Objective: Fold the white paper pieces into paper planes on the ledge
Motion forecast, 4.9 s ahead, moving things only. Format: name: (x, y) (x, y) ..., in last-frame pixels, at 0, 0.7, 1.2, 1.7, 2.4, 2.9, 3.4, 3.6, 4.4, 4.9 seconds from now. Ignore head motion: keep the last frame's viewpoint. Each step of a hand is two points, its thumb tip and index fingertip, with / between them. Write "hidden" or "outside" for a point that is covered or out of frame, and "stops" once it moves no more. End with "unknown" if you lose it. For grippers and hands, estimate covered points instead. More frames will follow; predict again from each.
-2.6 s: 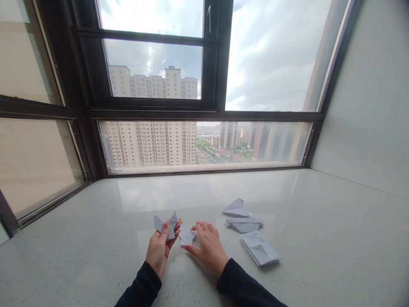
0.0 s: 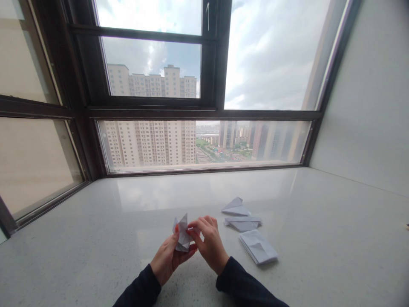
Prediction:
left hand: (182, 229)/(190, 233) (179, 228)/(193, 238) (184, 231)/(191, 228) (178, 225)/(186, 221) (180, 227)/(179, 218) (184, 234)/(191, 227) (185, 237)/(187, 257) (187, 242)/(185, 255) (190, 249)/(184, 256) (192, 248)/(194, 246)
right hand: (189, 231)/(188, 232) (188, 236)/(184, 237) (187, 236)/(184, 236) (193, 227)/(196, 211) (190, 233)/(186, 226) (188, 234)/(187, 219) (186, 235)/(187, 220) (186, 237)/(186, 222) stops

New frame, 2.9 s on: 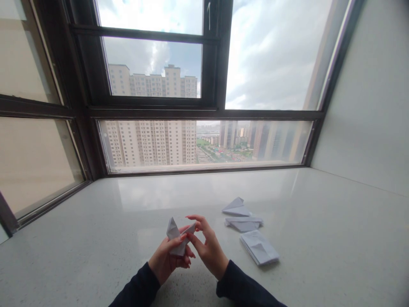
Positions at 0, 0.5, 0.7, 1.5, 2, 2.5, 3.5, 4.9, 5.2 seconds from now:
left hand: (185, 234)/(192, 227) (186, 238)/(188, 257) (188, 242)/(186, 256) (191, 250)/(185, 256) (193, 248)/(195, 247) (190, 239)/(192, 228) (191, 243)/(192, 235) (194, 244)/(190, 226) (194, 244)/(191, 227)
right hand: (189, 234)/(188, 219) (187, 235)/(188, 220) (187, 237)/(187, 222) (186, 237)/(186, 223) (186, 237)/(185, 224) (187, 238)/(183, 222) (177, 257)/(173, 232) (185, 235)/(183, 237) (184, 236)/(182, 236)

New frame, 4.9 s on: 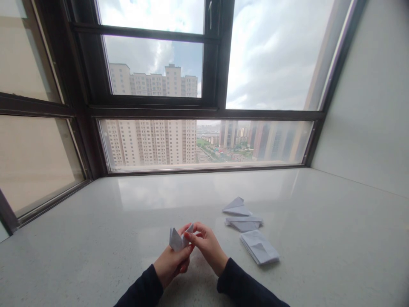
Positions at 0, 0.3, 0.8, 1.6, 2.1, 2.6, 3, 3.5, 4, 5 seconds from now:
folded white paper piece with two points: (178, 240) (178, 240) (178, 240) (179, 238) (179, 238) (179, 238) (179, 236) (179, 237) (205, 244) (287, 288)
small folded white paper piece: (188, 235) (188, 234) (188, 235) (188, 234) (188, 234) (188, 234) (187, 232) (187, 233) (214, 242) (297, 291)
left hand: (194, 243)/(190, 226) (194, 244)/(191, 227) (193, 245)/(193, 230) (194, 242)/(196, 231) (194, 240)/(197, 235) (193, 240)/(196, 235) (192, 238)/(195, 233) (193, 239)/(196, 234) (201, 258)/(203, 239) (194, 238)/(204, 241)
right hand: (185, 234)/(184, 236) (185, 235)/(182, 235) (185, 234)/(183, 237) (186, 232)/(186, 237) (186, 231)/(189, 238) (187, 231)/(191, 238) (188, 230)/(188, 237) (188, 231)/(191, 238) (212, 233)/(217, 244) (291, 273)/(287, 269)

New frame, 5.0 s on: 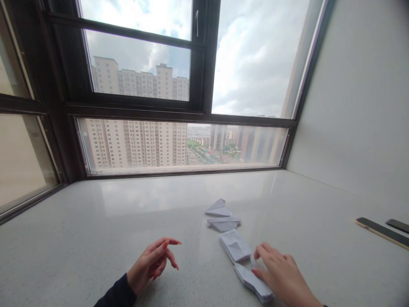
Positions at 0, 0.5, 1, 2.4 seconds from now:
left hand: (169, 241)/(180, 244) (170, 243)/(179, 244) (162, 235)/(155, 252) (167, 238)/(156, 253)
right hand: (259, 268)/(256, 264) (235, 247)/(236, 250) (155, 268)/(152, 266) (158, 269)/(157, 275)

